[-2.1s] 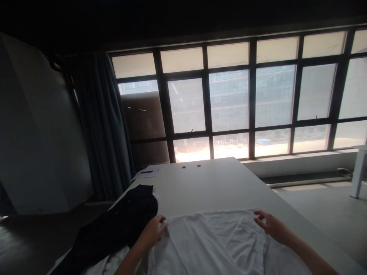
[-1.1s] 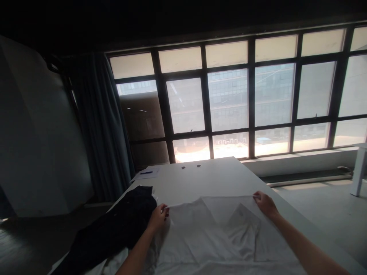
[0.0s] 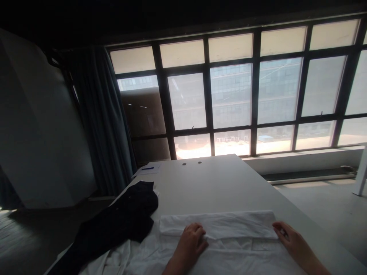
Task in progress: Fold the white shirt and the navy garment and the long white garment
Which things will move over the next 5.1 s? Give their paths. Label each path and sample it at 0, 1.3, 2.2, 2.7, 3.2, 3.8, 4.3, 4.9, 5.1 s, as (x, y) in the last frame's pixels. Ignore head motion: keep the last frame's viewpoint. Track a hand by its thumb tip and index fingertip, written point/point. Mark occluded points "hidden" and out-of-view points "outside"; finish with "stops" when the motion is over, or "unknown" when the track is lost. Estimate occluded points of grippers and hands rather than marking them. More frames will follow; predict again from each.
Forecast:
left hand: (205, 245)/(207, 235) (203, 241)/(204, 242) (205, 244)/(207, 230) (202, 240)/(200, 225) (162, 226)/(158, 220) (156, 222)/(154, 230) (196, 237)/(195, 222) (200, 240)/(196, 223) (200, 241)/(195, 222)
right hand: (275, 230)/(273, 229) (283, 237)/(276, 235) (218, 227)/(221, 214) (271, 224)/(269, 216) (269, 220)/(272, 214) (234, 236)/(233, 222) (234, 236)/(233, 222) (200, 241)/(198, 224) (210, 233)/(212, 218)

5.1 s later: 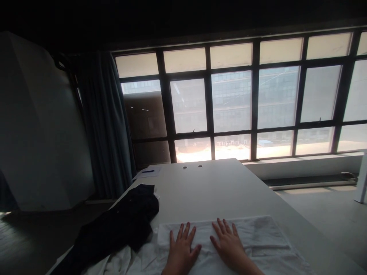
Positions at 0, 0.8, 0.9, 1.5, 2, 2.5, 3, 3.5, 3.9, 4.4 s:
left hand: (201, 246)/(196, 227) (210, 260)/(209, 240) (219, 274)/(217, 246) (210, 266)/(207, 240) (176, 262)/(173, 240) (165, 262)/(166, 243) stops

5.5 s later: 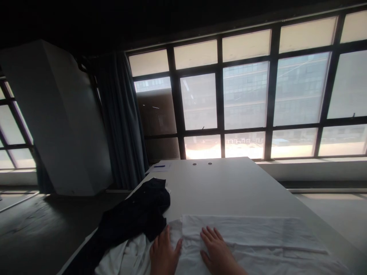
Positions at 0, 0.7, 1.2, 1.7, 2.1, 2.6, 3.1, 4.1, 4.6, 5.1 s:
white shirt: (240, 247) (239, 247) (239, 247) (237, 246) (252, 249) stops
left hand: (176, 240)/(168, 226) (167, 233)/(163, 226) (173, 238)/(171, 235) (172, 222)/(172, 220) (215, 227)/(212, 217) (197, 209)/(197, 209) unknown
right hand: (202, 254)/(199, 234) (202, 270)/(199, 243) outside/(201, 239) outside/(203, 240) (220, 221)/(213, 218) (223, 215)/(221, 212) (212, 213)/(211, 216) (216, 218)/(215, 217) (219, 217)/(217, 217) (219, 218)/(218, 219)

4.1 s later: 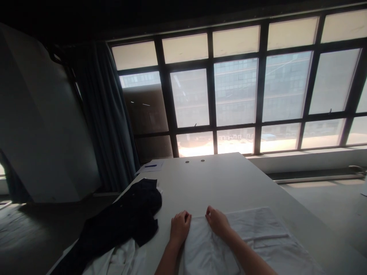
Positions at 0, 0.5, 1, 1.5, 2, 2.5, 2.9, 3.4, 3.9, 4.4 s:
white shirt: (240, 243) (239, 243) (241, 243) (241, 242) (248, 235) (250, 236) (250, 237) (251, 237) (249, 238) (248, 239)
left hand: (189, 215)/(189, 219) (190, 216)/(190, 219) (189, 216)/(189, 219) (189, 222)/(191, 222) (203, 248)/(201, 228) (201, 250)/(204, 230) (196, 253)/(206, 232) (195, 255)/(206, 243) (193, 256)/(196, 255) (190, 259)/(194, 259)
right hand: (208, 215)/(207, 214) (211, 215)/(209, 215) (210, 215)/(210, 216) (210, 214)/(210, 216) (219, 198)/(219, 198) (208, 245)/(208, 234) (225, 251)/(213, 242) (227, 252)/(222, 253) (229, 261)/(220, 260) (228, 268)/(222, 266)

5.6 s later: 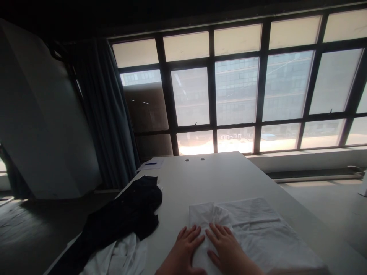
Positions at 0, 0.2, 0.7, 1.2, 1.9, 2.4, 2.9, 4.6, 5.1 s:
white shirt: (244, 235) (244, 238) (245, 243) (242, 240) (239, 242) (219, 239) (221, 240) (210, 237) (208, 237)
left hand: outside/(206, 237) (206, 266)/(201, 254) outside/(206, 236) (212, 267)/(209, 236) (238, 268)/(229, 230) (216, 267)/(208, 228) (225, 267)/(218, 228) (183, 207)/(189, 211) (183, 210)/(186, 211)
right hand: (210, 255)/(205, 233) (210, 253)/(209, 248) (209, 260)/(207, 232) (252, 239)/(252, 223) (277, 229)/(278, 229) (259, 235)/(257, 226) (262, 237)/(256, 219) (202, 241)/(194, 212) (191, 254)/(183, 222)

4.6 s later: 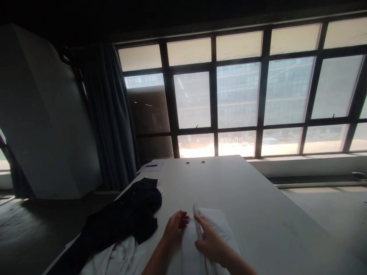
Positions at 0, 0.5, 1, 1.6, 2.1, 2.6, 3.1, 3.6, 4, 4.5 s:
left hand: (182, 210)/(188, 215) (183, 213)/(186, 214) (187, 217)/(185, 216) (184, 218)/(184, 216) (181, 220)/(182, 223) (180, 218)/(180, 226) (180, 220)/(179, 226) (178, 220)/(179, 221) (199, 242)/(198, 226) (193, 254)/(187, 230)
right hand: (201, 246)/(194, 216) (189, 259)/(182, 226) (187, 248)/(183, 230) (218, 216)/(219, 220) (217, 217)/(219, 222) (218, 216)/(219, 221) (222, 214)/(221, 217) (190, 256)/(191, 230) (200, 239)/(194, 225) (224, 218)/(224, 208)

